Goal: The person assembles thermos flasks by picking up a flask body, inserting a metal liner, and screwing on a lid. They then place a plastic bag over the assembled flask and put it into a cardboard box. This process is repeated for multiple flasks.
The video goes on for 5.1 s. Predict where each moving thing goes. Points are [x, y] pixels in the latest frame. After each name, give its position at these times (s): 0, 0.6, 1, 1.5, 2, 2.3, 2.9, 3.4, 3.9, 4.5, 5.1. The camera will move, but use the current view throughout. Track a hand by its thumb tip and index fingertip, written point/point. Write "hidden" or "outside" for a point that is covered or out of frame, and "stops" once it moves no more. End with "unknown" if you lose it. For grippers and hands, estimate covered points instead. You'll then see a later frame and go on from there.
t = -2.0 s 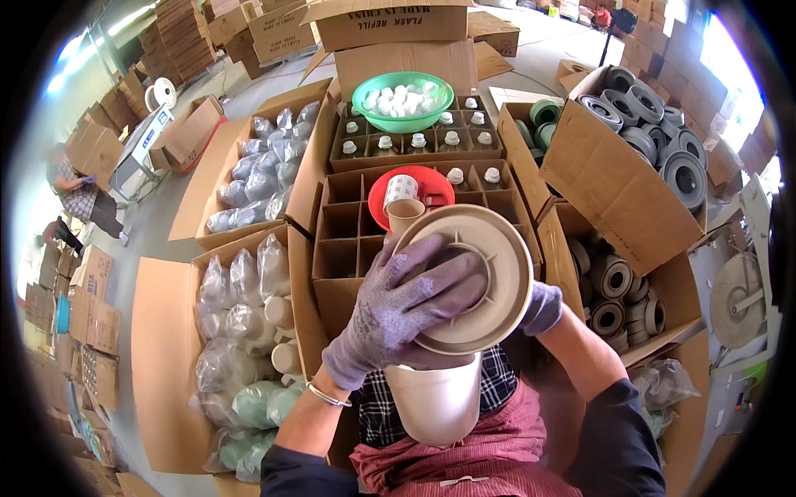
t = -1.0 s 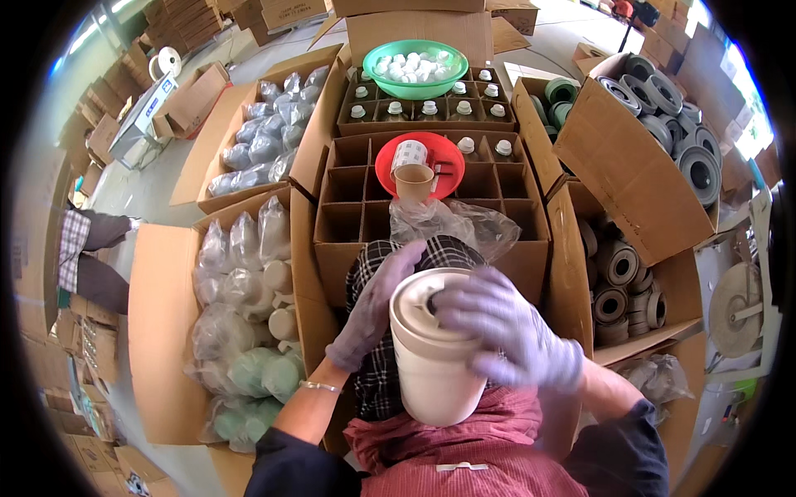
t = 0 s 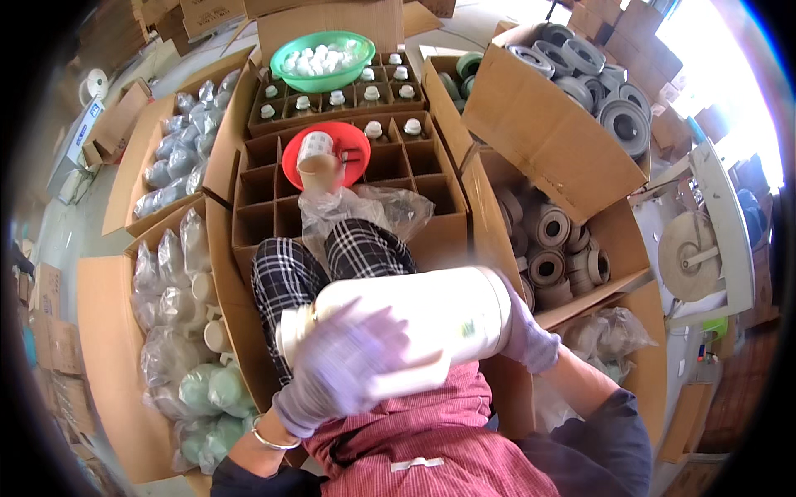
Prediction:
cream thermos flask body: [404, 329] [404, 339] [403, 337] [382, 313] [297, 375] [311, 441] [316, 417] [264, 397] [220, 245] [259, 173] [353, 232]
round beige flask base: [500, 311] [492, 298] [488, 305] [469, 281] [353, 314] [360, 439] [392, 428] [296, 379] [179, 167] [190, 150] [375, 191]
beige flask cup lid: [318, 173] [318, 173] [318, 173] [318, 173] [318, 173] [318, 173] [318, 173] [318, 173] [315, 170] [323, 197] [325, 248]
left hand: [387, 362]/[402, 339] [351, 307]/[366, 302] [347, 309]/[365, 307] [322, 305]/[331, 289] [274, 325]/[293, 321] [349, 391]/[364, 383] [267, 367]/[288, 362] [234, 343]/[266, 342] [200, 292]/[212, 274] [256, 228]/[278, 202] [269, 204]/[277, 182]
right hand: [491, 291]/[471, 272] [500, 275]/[472, 248] [483, 275]/[460, 257] [470, 259]/[435, 233] [407, 343]/[375, 338] [410, 424]/[372, 425] [410, 427]/[397, 417] [333, 383]/[311, 367] [319, 173]/[321, 150] [316, 219]/[319, 179] [354, 205]/[342, 201]

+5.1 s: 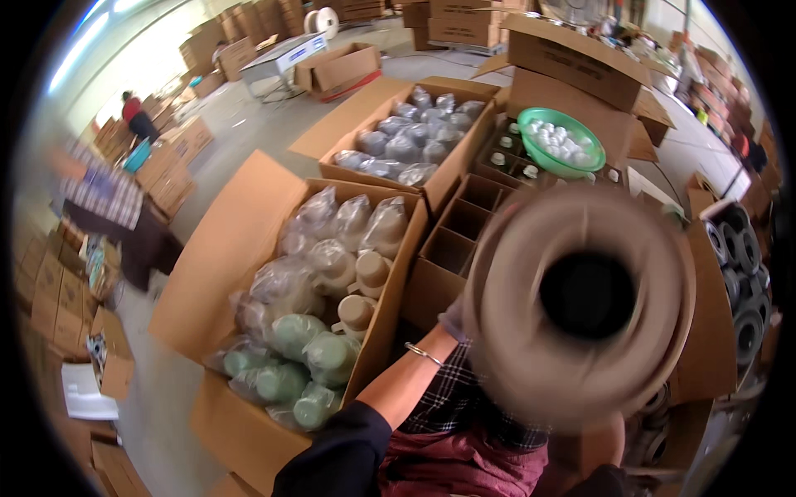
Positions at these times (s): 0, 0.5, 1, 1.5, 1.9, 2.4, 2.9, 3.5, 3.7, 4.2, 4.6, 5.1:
cream thermos flask body: [547, 317] [490, 415] [494, 414] [494, 414] [494, 414] [494, 414] [478, 422] [287, 307] [304, 291] [319, 303] stops
beige flask cup lid: [541, 321] [521, 350] [531, 342] [531, 342] [531, 342] [531, 342] [513, 350] [355, 286] hidden hidden hidden hidden
clear plastic bag: [330, 265] [330, 265] [337, 243] [514, 230] [542, 218] [535, 322] [486, 394] [295, 307] [293, 282] [307, 292] stops
cream thermos flask body: [354, 327] [354, 327] [354, 327] [354, 327] [354, 327] [354, 327] [354, 327] [354, 327] [354, 327] [354, 327] [362, 333] [393, 244]
beige flask cup lid: [356, 311] [356, 311] [356, 311] [356, 311] [356, 311] [356, 311] [356, 311] [356, 311] [356, 311] [356, 311] [363, 317] [469, 330]
left hand: [510, 256]/[524, 243] [470, 368]/[481, 331] [365, 250]/[369, 240] [473, 265]/[479, 208] [516, 257]/[523, 253] [463, 359]/[467, 329] [427, 392]/[436, 358] [276, 344]/[283, 338] [287, 302]/[288, 300] [303, 301]/[301, 300] [348, 337]/[344, 336] [407, 330]/[403, 310]
right hand: [562, 299]/[549, 286] [511, 328]/[495, 312] [511, 286]/[500, 275] [572, 181]/[564, 197] [534, 273]/[557, 217] [558, 397]/[574, 378] [496, 487]/[502, 478] [400, 343]/[394, 327] [454, 341]/[450, 321] [464, 342]/[459, 326] [456, 341]/[452, 328] [526, 354]/[479, 308]

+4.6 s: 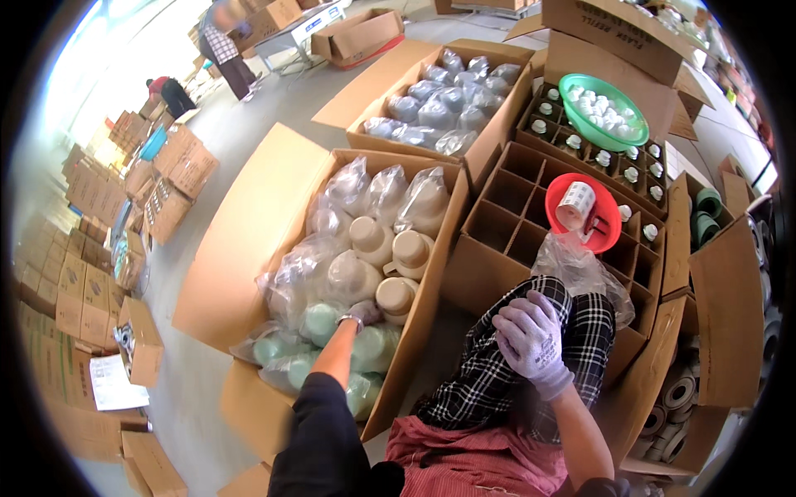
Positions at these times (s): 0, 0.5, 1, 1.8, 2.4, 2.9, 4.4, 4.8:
cream thermos flask body: [396, 312] [435, 227] [536, 342] [529, 388] [519, 389] [519, 389] [483, 375] [492, 372]
beige flask cup lid: [397, 296] [528, 340] [684, 376] [611, 215] stops
shiny silver flask liner: [649, 234] [649, 234] [649, 234] [645, 240] [665, 233] [630, 249] [550, 374] [547, 374]
left hand: [381, 316]/[377, 315] [451, 326]/[448, 306] [501, 417]/[508, 397] [572, 376]/[579, 360] [592, 271]/[584, 228] [645, 234]/[619, 159] [454, 375]/[458, 353] [472, 368]/[475, 346]
right hand: [501, 334]/[499, 321] [589, 374]/[535, 308] [643, 396]/[700, 375] [637, 245]/[647, 223] [705, 262]/[710, 254] [623, 328]/[616, 313] [576, 458]/[644, 332] [561, 450]/[625, 350]

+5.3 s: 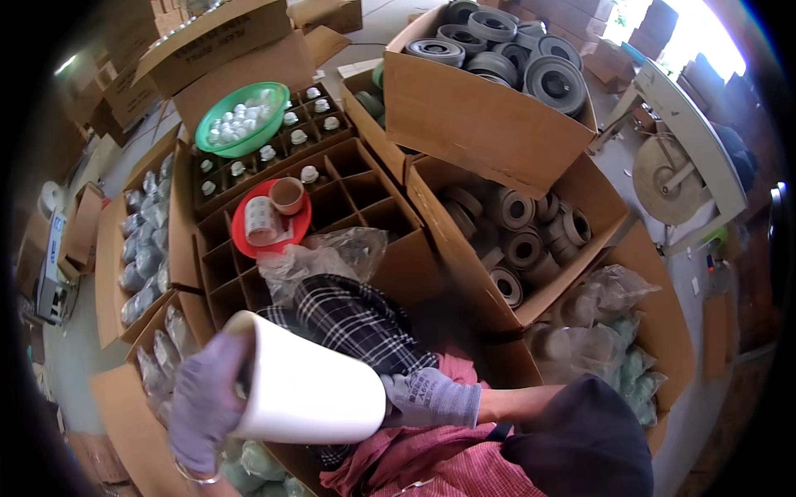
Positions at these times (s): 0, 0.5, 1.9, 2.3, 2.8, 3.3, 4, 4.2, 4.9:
cream thermos flask body: [305, 385] [346, 391] [328, 426] [328, 426] [344, 421] [377, 413] [373, 387] [370, 412] [371, 389]
shiny silver flask liner: [306, 383] [305, 380] [298, 397] hidden hidden hidden hidden hidden hidden
round beige flask base: [506, 287] [507, 293] [209, 315] [228, 391] [276, 382] [378, 396] [461, 345] [431, 367] [451, 338]
left hand: [288, 392]/[264, 339] [323, 373]/[311, 348] [318, 353]/[238, 268] [308, 417]/[288, 354] [349, 409]/[312, 349] [348, 378]/[326, 359] [374, 441]/[374, 408] [321, 386]/[339, 379] [315, 384]/[339, 375]
right hand: [384, 421]/[386, 393] [490, 288]/[508, 269] [279, 310]/[255, 269] [332, 276]/[316, 284] [313, 311]/[294, 329] [397, 381]/[376, 333] [444, 310]/[424, 303] [456, 335]/[409, 302] [429, 304]/[412, 288]

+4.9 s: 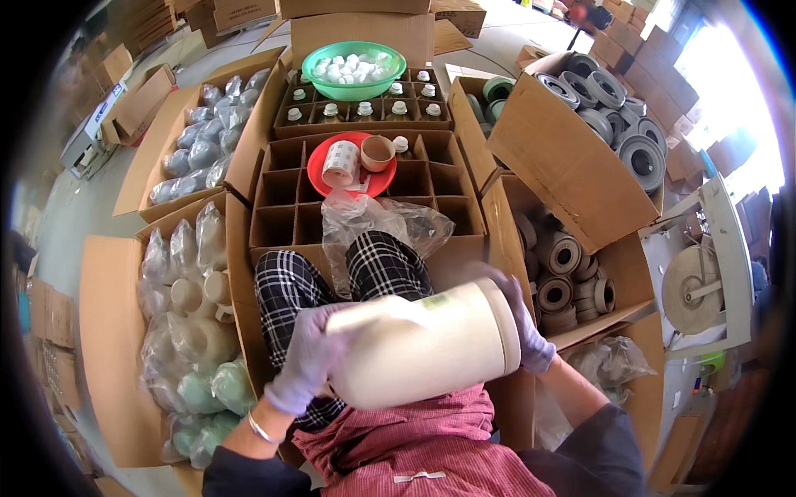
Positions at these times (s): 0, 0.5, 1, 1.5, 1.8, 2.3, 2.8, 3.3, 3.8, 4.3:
cream thermos flask body: [417, 348] [401, 341] [281, 309] [240, 199] [284, 167] [277, 160] [240, 190] [286, 379] [274, 344] [292, 358]
beige flask cup lid: [377, 153] [377, 153] [368, 145] [371, 168] [346, 207] [355, 218] [312, 272] hidden hidden hidden
round beige flask base: [504, 326] [482, 299] [346, 261] [197, 142] [233, 128] [217, 118] [178, 119] [311, 334] [314, 304] [343, 337]
red-handled tightening tool: hidden hidden hidden hidden [347, 150] [347, 150] [347, 150] [373, 173] [357, 204] [305, 318]
left hand: [362, 325]/[383, 326] [354, 315]/[366, 308] [202, 314]/[208, 312] [268, 255]/[246, 237] [278, 219]/[292, 193] [284, 217]/[291, 194] [274, 274]/[247, 254] [227, 350]/[241, 350] [252, 298]/[267, 299] [292, 309]/[305, 305]
right hand: [486, 293]/[470, 276] [497, 292]/[465, 251] [378, 172]/[378, 159] [368, 189]/[381, 170] [345, 242]/[332, 219] [351, 261]/[397, 179] [330, 272]/[324, 245] [367, 178]/[378, 163] [354, 240]/[347, 229] [373, 321]/[350, 329]

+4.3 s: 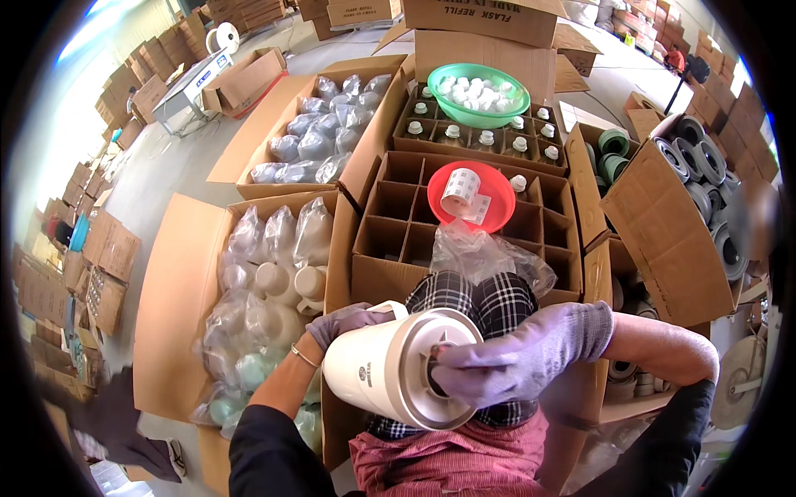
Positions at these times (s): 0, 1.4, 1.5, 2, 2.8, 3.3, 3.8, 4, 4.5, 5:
cream thermos flask body: [371, 370] [382, 328] [390, 320] [464, 405] [470, 399] [470, 399] [470, 399] [470, 399] [470, 399] [472, 409]
beige flask cup lid: hidden hidden hidden [485, 310] [482, 323] [482, 323] [482, 323] [482, 323] [482, 323] [471, 327]
round beige flask base: [438, 369] [465, 327] [471, 329] [426, 450] hidden hidden hidden hidden hidden hidden
red-handled tightening tool: [442, 363] [496, 317] [506, 327] hidden hidden hidden hidden hidden hidden hidden
clear plastic bag: [236, 273] [236, 273] [236, 273] [236, 273] [241, 255] [400, 204] [456, 197] [465, 222] [447, 340] [474, 375]
left hand: [388, 325]/[401, 325] [310, 300]/[317, 297] [311, 289]/[315, 282] [480, 395]/[504, 372] [240, 246]/[246, 239] [335, 192]/[361, 173] [445, 206]/[446, 202] [426, 219]/[434, 215] [426, 475]/[440, 462] [433, 402]/[423, 374]
right hand: [482, 367]/[461, 370] [470, 306]/[470, 315] [487, 308]/[480, 319] [515, 210]/[514, 194] [504, 224]/[497, 202] [473, 140]/[463, 157] [485, 180]/[493, 148] [498, 241]/[501, 219] [515, 378]/[527, 363] [504, 469]/[500, 461]

